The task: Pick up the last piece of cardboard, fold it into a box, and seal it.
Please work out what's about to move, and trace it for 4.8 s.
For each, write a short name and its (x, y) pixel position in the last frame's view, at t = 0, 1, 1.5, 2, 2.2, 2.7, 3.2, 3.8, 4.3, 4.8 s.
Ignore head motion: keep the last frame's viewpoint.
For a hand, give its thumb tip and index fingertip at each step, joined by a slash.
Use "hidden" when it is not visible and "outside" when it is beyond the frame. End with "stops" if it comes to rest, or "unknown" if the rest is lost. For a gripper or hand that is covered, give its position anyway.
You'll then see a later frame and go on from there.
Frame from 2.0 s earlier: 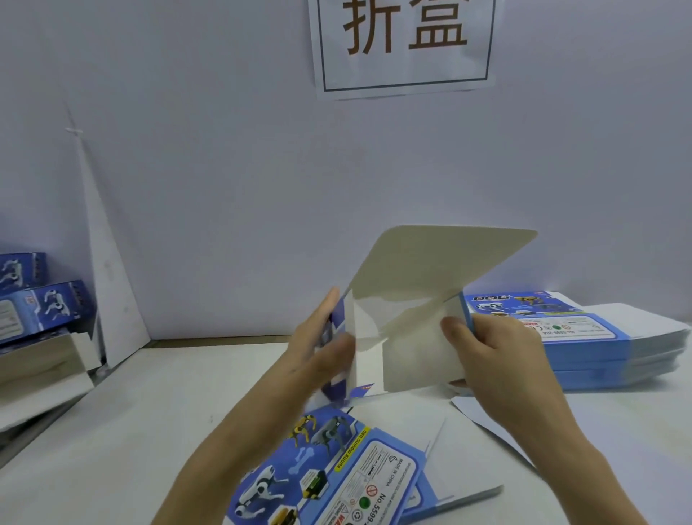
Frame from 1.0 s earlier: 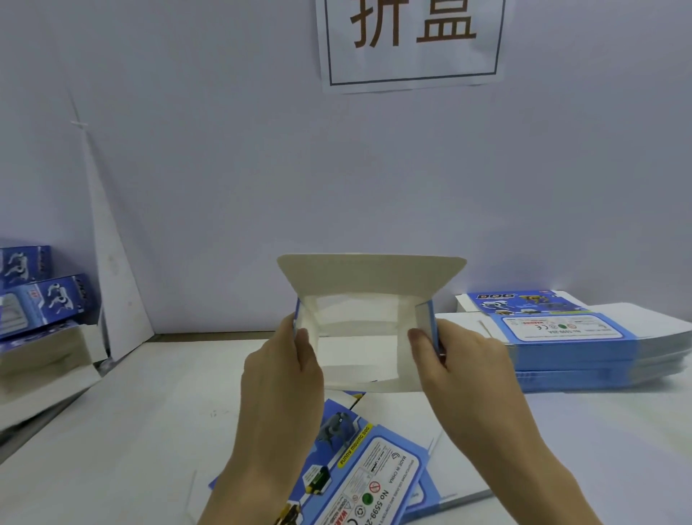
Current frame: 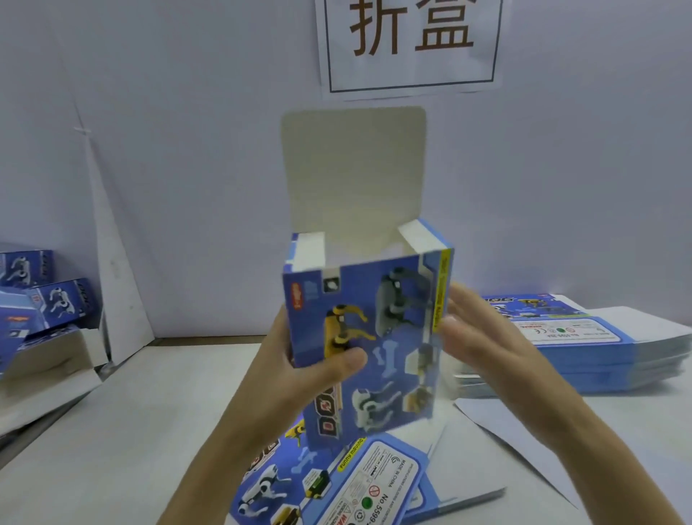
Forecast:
blue robot dog cardboard box: (368, 330) (388, 337) (383, 336) (381, 331) (379, 326) (329, 321) (349, 341) (350, 340) (346, 339) (332, 351)
left hand: (360, 367)/(349, 306) (368, 359)/(343, 318) (356, 341)/(325, 310) (338, 348)/(322, 313) (350, 335)/(321, 280) (308, 318)/(312, 298) (310, 326)/(337, 326) (319, 330)/(310, 278) (402, 395)/(272, 246) (374, 416)/(324, 264)
right hand: (431, 330)/(404, 280) (425, 325)/(421, 321) (426, 325)/(422, 333) (428, 318)/(434, 330) (417, 332)/(418, 325) (449, 317)/(424, 285) (411, 328)/(393, 303) (372, 365)/(373, 308) (361, 425)/(355, 320) (474, 299)/(458, 301)

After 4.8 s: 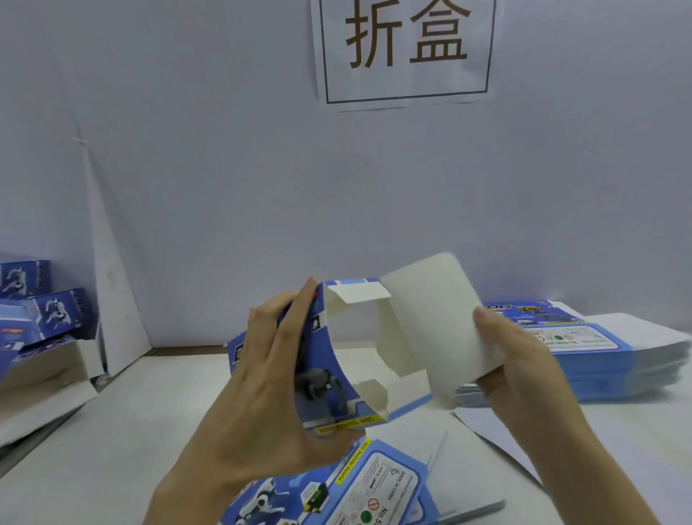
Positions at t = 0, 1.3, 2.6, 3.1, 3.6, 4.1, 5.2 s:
blue robot dog cardboard box: (330, 363) (325, 366) (321, 365) (317, 366) (310, 370) (315, 363) (285, 339)
left hand: (372, 430)/(321, 277) (390, 423)/(334, 283) (400, 419)/(345, 285) (400, 418)/(342, 283) (394, 420)/(340, 285) (387, 414)/(325, 272) (366, 380)/(276, 250)
right hand: (471, 309)/(455, 311) (472, 298)/(437, 284) (400, 333)/(386, 284) (377, 347)/(374, 279) (353, 378)/(361, 284) (362, 396)/(365, 292) (366, 382)/(351, 312)

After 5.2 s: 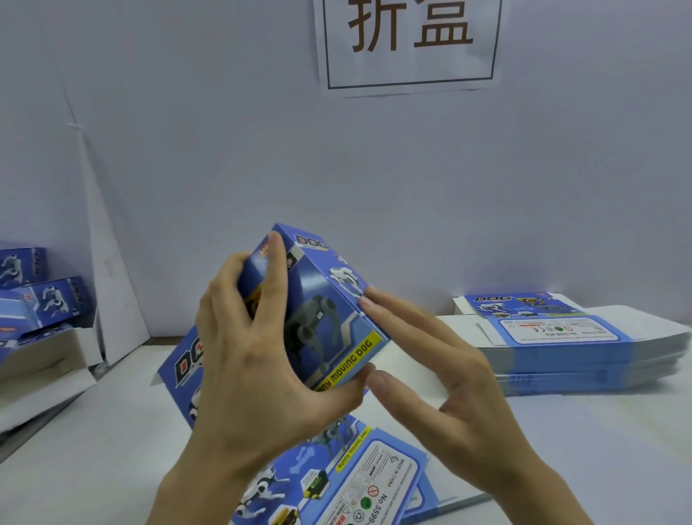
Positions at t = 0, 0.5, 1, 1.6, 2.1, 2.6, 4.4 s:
blue robot dog cardboard box: (287, 325) (324, 345) (337, 314) (377, 423) (372, 426) (371, 432) (346, 429)
left hand: (369, 367)/(278, 235) (406, 420)/(365, 268) (294, 308)/(230, 292) (351, 430)/(320, 297) (342, 432)/(334, 338) (346, 436)/(339, 342) (399, 476)/(299, 367)
right hand: (369, 369)/(355, 299) (368, 372)/(396, 263) (384, 358)/(448, 269) (429, 314)/(413, 301) (435, 361)/(405, 328) (440, 380)/(428, 337) (363, 388)/(358, 387)

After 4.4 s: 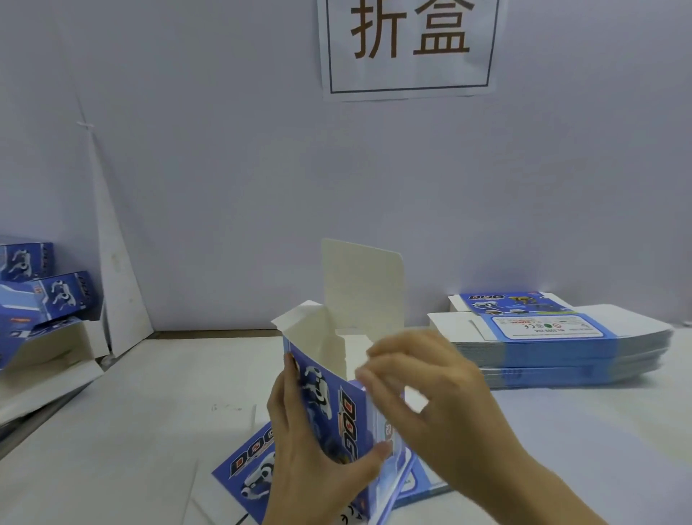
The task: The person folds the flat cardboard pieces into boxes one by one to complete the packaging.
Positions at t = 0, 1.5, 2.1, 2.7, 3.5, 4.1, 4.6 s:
blue robot dog cardboard box: (346, 411) (352, 414) (350, 417) (351, 414) (366, 357) (360, 351) (322, 365)
left hand: (393, 456)/(302, 356) (393, 454)/(311, 364) (403, 451)/(315, 369) (390, 457)/(309, 363) (333, 353)/(349, 362) (331, 344)/(337, 376) (312, 406)/(306, 376)
right hand: (362, 371)/(357, 372) (405, 301)/(400, 295) (395, 286)/(385, 269) (396, 267)/(391, 267) (397, 354)/(414, 300) (382, 376)/(427, 286) (371, 380)/(373, 328)

